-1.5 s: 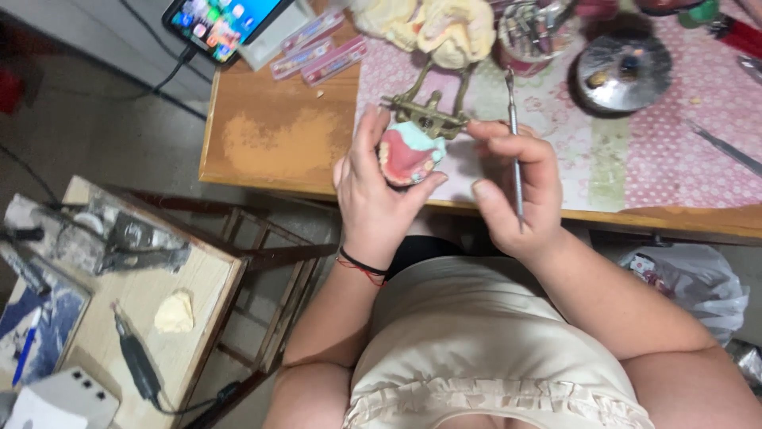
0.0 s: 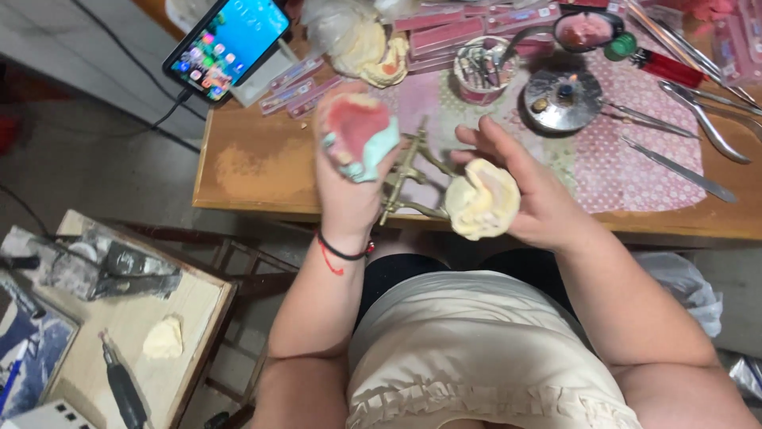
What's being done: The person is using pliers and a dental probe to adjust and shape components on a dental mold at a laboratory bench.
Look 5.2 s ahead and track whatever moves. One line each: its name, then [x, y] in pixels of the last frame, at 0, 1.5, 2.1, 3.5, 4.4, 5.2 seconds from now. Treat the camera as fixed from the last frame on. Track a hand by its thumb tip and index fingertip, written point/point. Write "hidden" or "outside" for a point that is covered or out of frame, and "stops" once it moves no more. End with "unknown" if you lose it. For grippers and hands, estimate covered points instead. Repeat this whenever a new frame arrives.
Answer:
dental molds on brass hinged articulator: [417, 170] [474, 183] [478, 183] [478, 181] [481, 181] [481, 191]
left hand: [406, 136]/[350, 92] [450, 181]/[460, 141] [455, 183]/[462, 144] [452, 182]/[462, 141] [461, 179]/[460, 138] [453, 208]/[477, 151]
right hand: [479, 222]/[484, 123] [465, 231]/[486, 137] [465, 230]/[486, 136] [467, 226]/[486, 134] [469, 225]/[488, 134] [476, 225]/[479, 144]

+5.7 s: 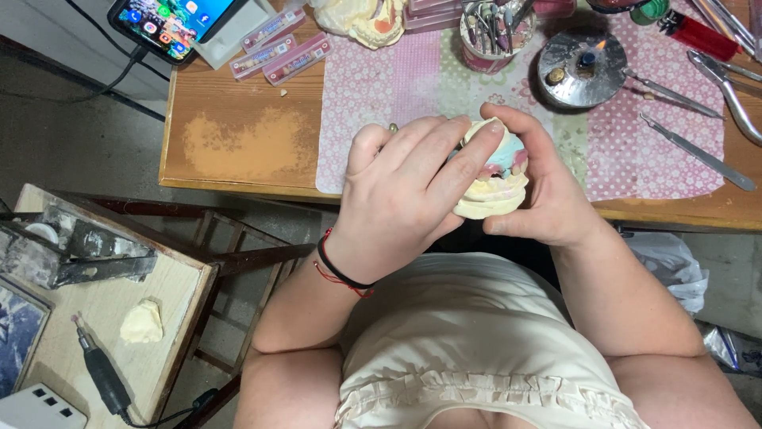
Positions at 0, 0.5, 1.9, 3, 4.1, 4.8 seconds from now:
dental molds on brass hinged articulator: [491, 170] [492, 170] [439, 245] [444, 225] [495, 198] [491, 178]
left hand: [450, 181]/[491, 131] [429, 155]/[467, 112] [466, 234]/[481, 205] [464, 214]/[486, 159] [474, 139]/[502, 136] [471, 118]/[518, 104]
right hand: [489, 227]/[488, 111] [511, 217]/[494, 101] [477, 184]/[470, 171] [497, 204]/[542, 73] [467, 204]/[487, 118] [464, 194]/[500, 116]

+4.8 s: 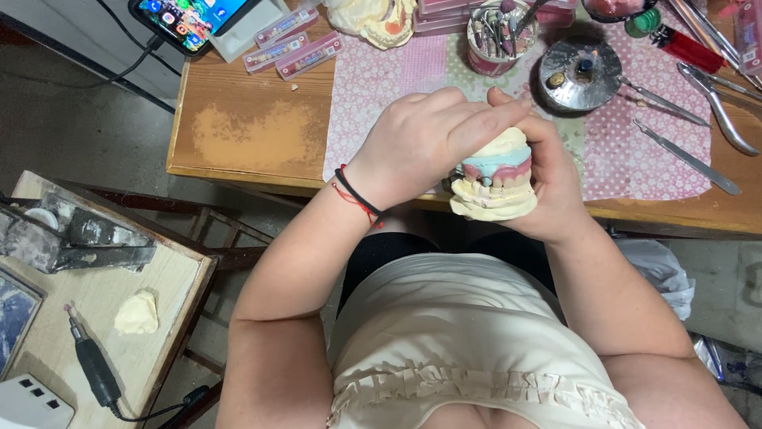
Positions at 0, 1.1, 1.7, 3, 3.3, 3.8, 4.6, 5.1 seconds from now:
dental molds on brass hinged articulator: [494, 175] [484, 167] [473, 118] [444, 105] [451, 104] [440, 113] [457, 107] [457, 107]
left hand: [476, 118]/[521, 105] [447, 129]/[500, 99] [458, 107]/[461, 43] [439, 100]/[425, 31] [444, 102]/[428, 27] [432, 108]/[423, 47] [282, 99]/[286, 89] [300, 92]/[298, 79]
right hand: [468, 191]/[504, 116] [460, 187]/[479, 118] [471, 173]/[508, 86] [573, 213]/[664, 159] [633, 231]/[739, 194] outside [581, 163]/[603, 141] [551, 151]/[560, 140]

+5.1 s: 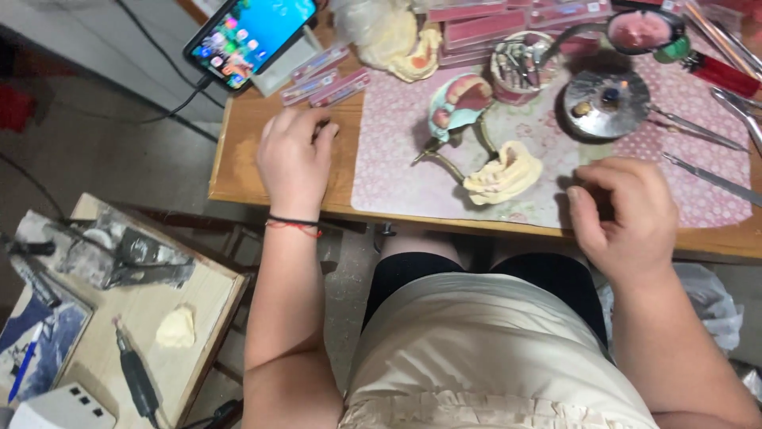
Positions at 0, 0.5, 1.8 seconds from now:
metal dental probe: [699, 130] [699, 130] [666, 109]
left hand: [330, 127]/[328, 116] [481, 151]/[464, 62] [468, 141]/[452, 86]
right hand: [575, 183]/[584, 172] [564, 201]/[567, 202] [659, 127]/[685, 145]

